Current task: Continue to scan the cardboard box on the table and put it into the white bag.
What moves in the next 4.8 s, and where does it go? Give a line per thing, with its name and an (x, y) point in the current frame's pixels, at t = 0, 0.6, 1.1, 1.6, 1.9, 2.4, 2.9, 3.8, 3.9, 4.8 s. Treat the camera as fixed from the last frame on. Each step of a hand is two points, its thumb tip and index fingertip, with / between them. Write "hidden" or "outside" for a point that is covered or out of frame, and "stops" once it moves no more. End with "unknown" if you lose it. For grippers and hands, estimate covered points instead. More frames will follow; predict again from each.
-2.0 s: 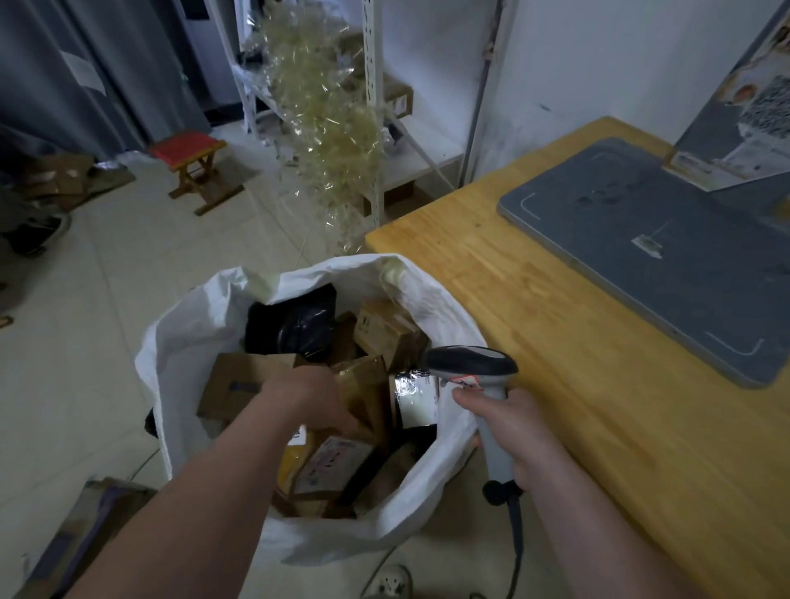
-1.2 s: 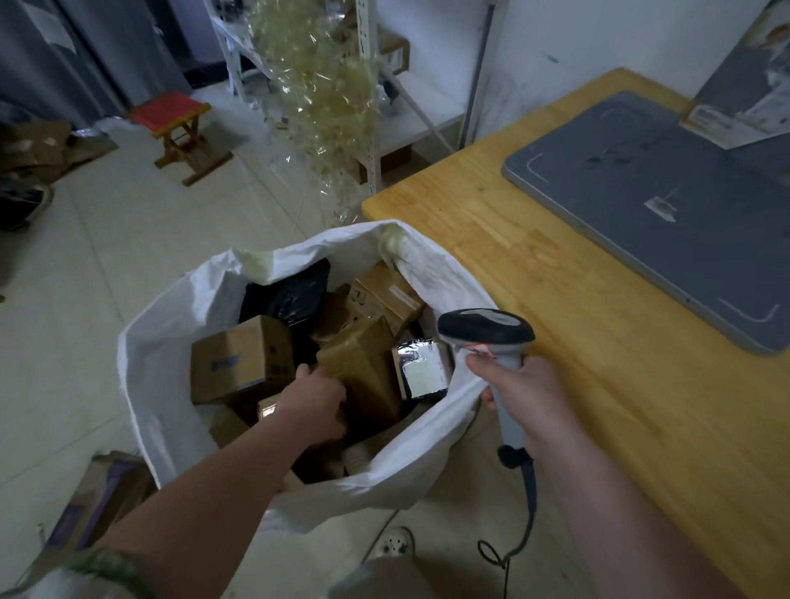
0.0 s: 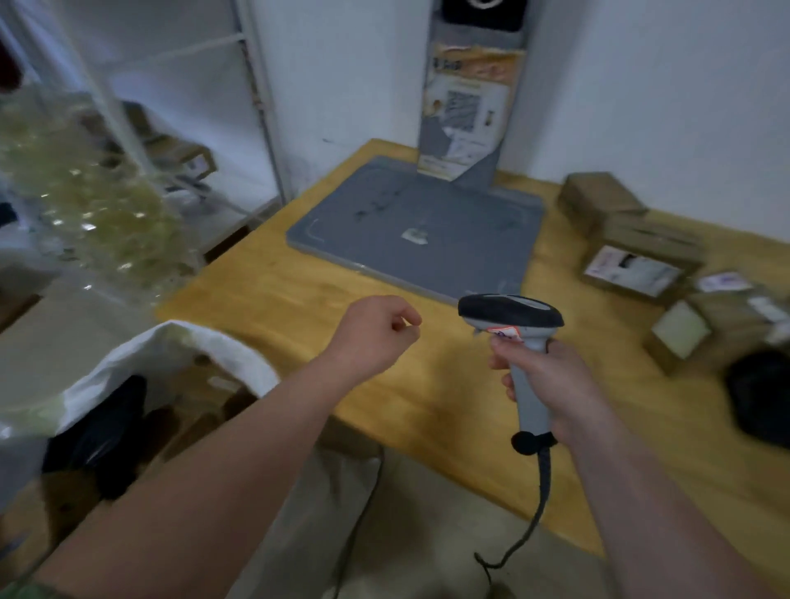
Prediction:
gray handheld barcode scanner: (523, 348) outside outside outside outside outside outside (581, 373) (549, 376) (335, 428)
small cardboard box with pale note and label: (706, 331) outside (768, 336) (704, 367) (704, 371) (698, 400) (601, 341) (392, 324) (366, 326) (217, 463)
left hand: (416, 323)/(422, 321) (729, 335)/(718, 298) (742, 341)/(710, 297) (678, 325)/(639, 328) (687, 353)/(644, 351) (709, 389)/(662, 379) (614, 353)/(608, 346) (408, 360)/(376, 337) (376, 365)/(346, 343) (174, 458)/(141, 457)
right hand: (487, 340)/(489, 343) outside outside (772, 347)/(760, 351) (784, 346)/(766, 347) outside/(767, 354) (772, 358)/(760, 355) (536, 372)/(532, 372) (504, 376)/(499, 376) (294, 436)/(302, 441)

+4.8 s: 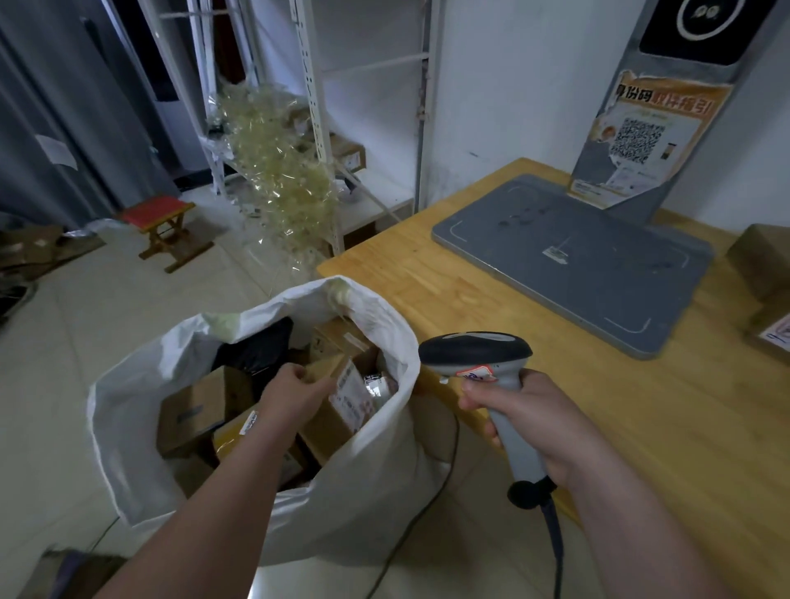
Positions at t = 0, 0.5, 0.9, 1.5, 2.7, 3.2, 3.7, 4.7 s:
gray handheld barcode scanner: (494, 389) (575, 395) outside outside outside outside outside (509, 373)
black plastic mailer labeled 102: outside outside outside outside outside outside (647, 317) (346, 306)
left hand: (335, 380)/(308, 372) (426, 344)/(429, 334) (724, 349)/(724, 336) outside outside outside (597, 314)/(601, 304) (328, 308)/(339, 295)
right hand: (459, 384)/(460, 393) (538, 387)/(537, 393) outside outside outside outside (785, 419)/(773, 419) (468, 380)/(471, 380)

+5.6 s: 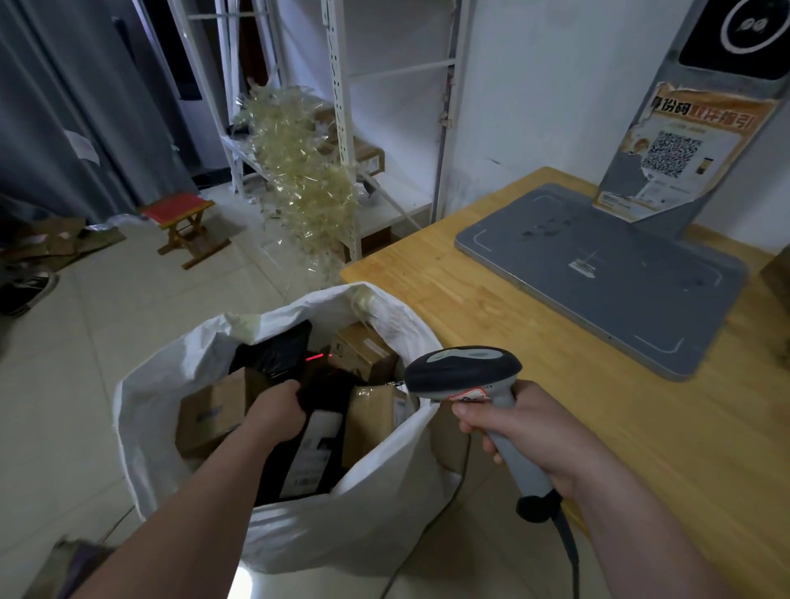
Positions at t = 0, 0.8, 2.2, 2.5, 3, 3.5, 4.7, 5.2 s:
gray handheld barcode scanner: (488, 403) outside outside outside outside outside (712, 361) (623, 344)
taped cardboard box labeled 150: outside outside outside outside outside (787, 373) (544, 336) (478, 327)
left hand: (301, 406)/(299, 394) (607, 323)/(610, 315) outside outside outside (771, 379)/(751, 390) (533, 356)/(510, 356) (463, 348)/(448, 348)
right hand: (451, 408)/(454, 412) (762, 417)/(750, 416) outside outside outside outside (664, 365)/(677, 373) (584, 353)/(594, 363)

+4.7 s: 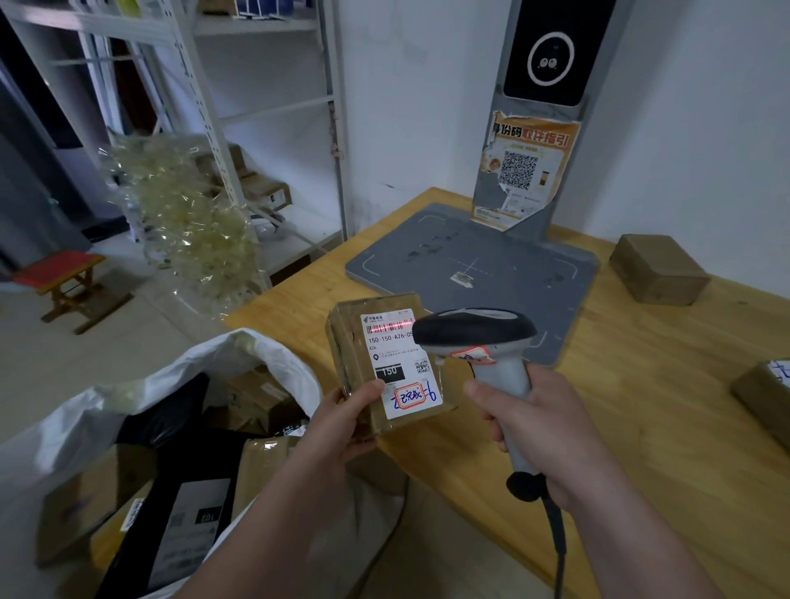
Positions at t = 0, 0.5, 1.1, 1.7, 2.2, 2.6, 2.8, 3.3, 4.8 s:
gray handheld barcode scanner: (496, 368) (423, 365) (300, 387) (279, 384) (488, 348) outside outside outside outside
taped cardboard box labeled 150: (389, 362) (325, 364) (147, 390) (194, 414) (188, 417) stops
cardboard box labeled 070: (765, 398) (765, 398) (765, 398) (765, 398) (765, 398) (765, 398) (765, 398) outside (750, 442)
left hand: (384, 382)/(374, 383) (312, 388)/(309, 388) (157, 433)/(97, 389) (192, 425)/(206, 417) (392, 341)/(400, 329) (667, 382)/(673, 380) (775, 418)/(776, 398) outside (753, 480)/(731, 401)
right hand: (462, 378)/(473, 383) (392, 380)/(405, 387) (293, 424)/(305, 418) (281, 400)/(290, 376) (489, 370)/(496, 363) outside outside outside outside

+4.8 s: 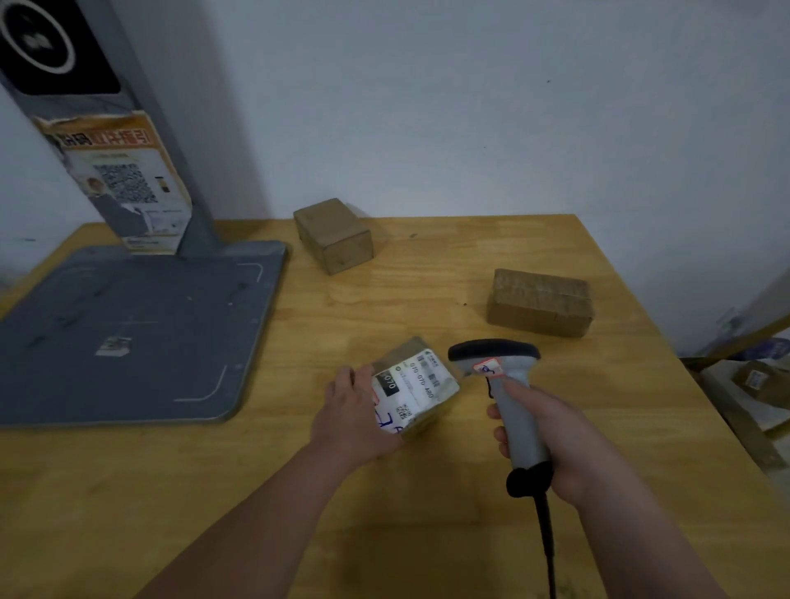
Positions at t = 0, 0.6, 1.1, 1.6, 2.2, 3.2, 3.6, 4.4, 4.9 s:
gray handheld barcode scanner: (507, 390) (335, 487) (256, 537) (242, 547) (271, 528) outside outside outside outside
cardboard box labeled 070: (411, 387) (242, 474) (238, 549) (236, 567) (230, 570) outside outside outside outside
left hand: (403, 436)/(375, 365) (258, 536)/(179, 458) (218, 575)/(200, 506) outside/(213, 523) outside/(208, 521) outside outside outside outside
right hand: (499, 382)/(486, 392) (328, 470)/(314, 496) (218, 578)/(239, 567) (195, 585)/(221, 580) (237, 574)/(250, 556) outside outside outside outside

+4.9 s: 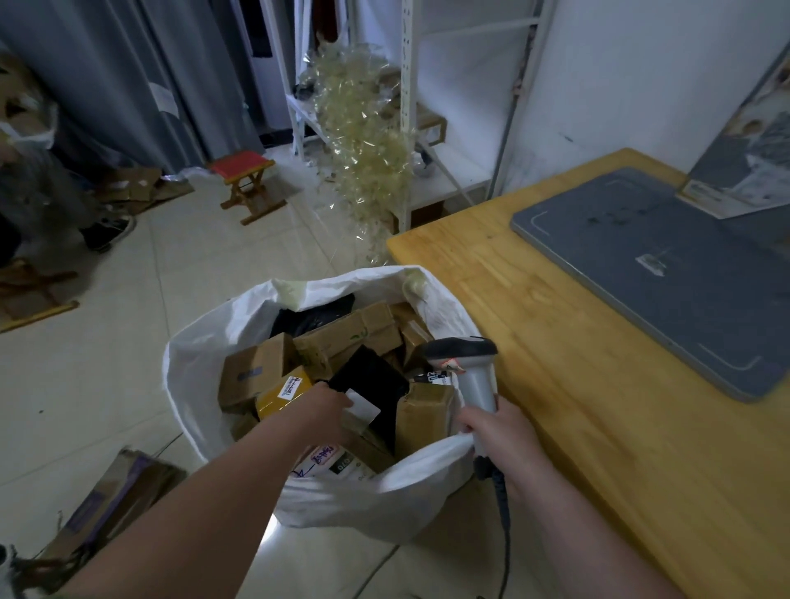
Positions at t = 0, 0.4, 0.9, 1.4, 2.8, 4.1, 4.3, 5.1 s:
gray handheld barcode scanner: (472, 380) (621, 358) outside outside outside outside outside outside
cardboard box labeled 070: (343, 455) (358, 445) hidden hidden hidden hidden hidden hidden
left hand: (350, 431)/(352, 397) (457, 360)/(456, 371) outside outside outside outside outside outside
right hand: (457, 421)/(459, 412) (582, 390)/(593, 381) outside outside outside outside outside outside

